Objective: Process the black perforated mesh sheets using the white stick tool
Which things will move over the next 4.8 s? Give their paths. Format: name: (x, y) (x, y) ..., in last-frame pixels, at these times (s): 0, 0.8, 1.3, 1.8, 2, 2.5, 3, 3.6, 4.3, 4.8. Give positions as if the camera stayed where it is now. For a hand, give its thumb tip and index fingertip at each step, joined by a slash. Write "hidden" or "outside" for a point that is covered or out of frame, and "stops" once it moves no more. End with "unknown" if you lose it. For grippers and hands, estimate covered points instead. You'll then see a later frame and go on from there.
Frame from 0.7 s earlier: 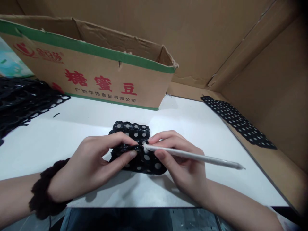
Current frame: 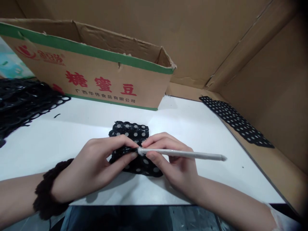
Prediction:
white stick tool: (182, 154) (187, 145) (189, 149) (189, 161) (185, 154) (186, 141) (185, 139) (186, 145) (189, 147) (189, 150)
left hand: (134, 154)/(139, 150) (136, 152)/(140, 139) (137, 150)/(140, 142) (137, 154)/(140, 148) (137, 151)/(140, 147) (131, 141)/(134, 138) (137, 151)/(139, 142) (135, 148)/(140, 142) (135, 150)/(138, 145) (133, 153)/(139, 147)
right hand: (147, 152)/(143, 157) (156, 144)/(152, 145) (158, 147)/(152, 147) (154, 155)/(147, 152) (153, 149)/(147, 151) (162, 139)/(156, 144) (163, 138)/(159, 144) (159, 145)/(154, 148) (160, 145)/(152, 147) (156, 148)/(149, 150)

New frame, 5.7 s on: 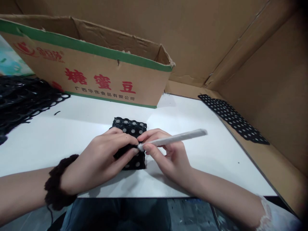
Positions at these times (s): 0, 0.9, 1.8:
white stick tool: (173, 139) (166, 121) (171, 124)
black perforated mesh sheet: (130, 145) (128, 140) (148, 92)
left hand: (134, 150)/(139, 147) (122, 131)/(133, 130) (165, 53)/(158, 58)
right hand: (145, 145)/(143, 152) (180, 120)/(168, 114) unknown

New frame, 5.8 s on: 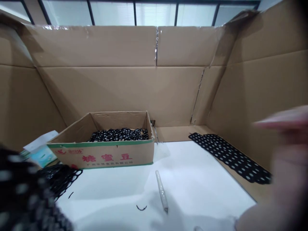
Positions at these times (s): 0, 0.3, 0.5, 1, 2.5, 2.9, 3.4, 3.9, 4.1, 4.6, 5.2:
black perforated mesh sheet: hidden (107, 194) (127, 187) (139, 182) (135, 185) (135, 182) (137, 186) (138, 176) (140, 178) (135, 178) (139, 174)

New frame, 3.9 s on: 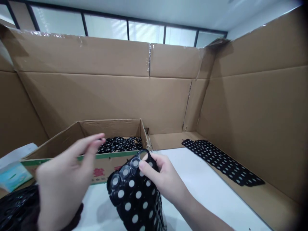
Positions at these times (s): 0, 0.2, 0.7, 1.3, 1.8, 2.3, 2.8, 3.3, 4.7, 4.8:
black perforated mesh sheet: (136, 194) (139, 196) (133, 197) (138, 191) (140, 192) (144, 195) (141, 194) (146, 182) (138, 174) (137, 174)
right hand: (139, 162)/(143, 173) (140, 158)/(140, 168) (139, 162)/(129, 164) (144, 152)/(140, 163) (138, 163)/(143, 158) (142, 159)/(147, 158) (140, 165)/(144, 164) (147, 154)/(150, 151) (138, 163)/(143, 155) (138, 162)/(143, 153)

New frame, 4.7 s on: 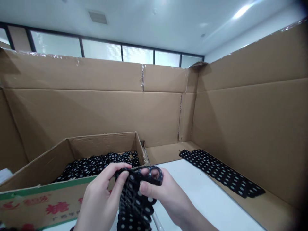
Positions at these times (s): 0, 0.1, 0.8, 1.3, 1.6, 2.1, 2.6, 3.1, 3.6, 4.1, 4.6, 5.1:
black perforated mesh sheet: (136, 199) (135, 198) (133, 202) (139, 198) (140, 200) (139, 203) (144, 204) (146, 208) (148, 208) (152, 212) (148, 213) (145, 215)
left hand: (128, 172)/(128, 167) (128, 172)/(129, 167) (127, 174)/(129, 175) (134, 179)/(134, 166) (135, 180)/(136, 165) (140, 183)/(140, 175) (135, 184)/(140, 173) (135, 186)/(142, 176) (139, 180)/(145, 181) (138, 184)/(140, 191) (104, 161)/(108, 161) (116, 164)/(119, 152)
right hand: (136, 185)/(140, 173) (136, 183)/(140, 172) (135, 186)/(135, 184) (142, 177)/(143, 172) (137, 184)/(142, 175) (140, 185)/(139, 189) (137, 184)/(146, 174) (138, 184)/(147, 177) (138, 189)/(147, 181) (139, 204)/(148, 182) (136, 192)/(145, 186) (137, 173)/(146, 172)

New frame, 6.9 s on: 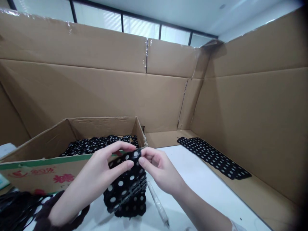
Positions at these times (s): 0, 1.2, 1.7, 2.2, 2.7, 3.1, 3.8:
black perforated mesh sheet: (126, 184) (127, 192) (130, 197) (123, 192) (117, 177) (121, 179) (116, 187)
small black ring: hidden hidden (136, 162) (165, 139) hidden hidden hidden
left hand: (136, 157)/(135, 148) (134, 162)/(124, 175) (135, 169)/(128, 179) (127, 163)/(122, 170) (115, 139)/(110, 154) (120, 146)/(117, 155) (119, 156)/(121, 157)
right hand: (138, 158)/(140, 163) (133, 170)/(136, 163) (137, 164)/(136, 164) (168, 135)/(162, 144) (133, 130)/(130, 128) (120, 149)/(119, 150) (125, 143)/(127, 161)

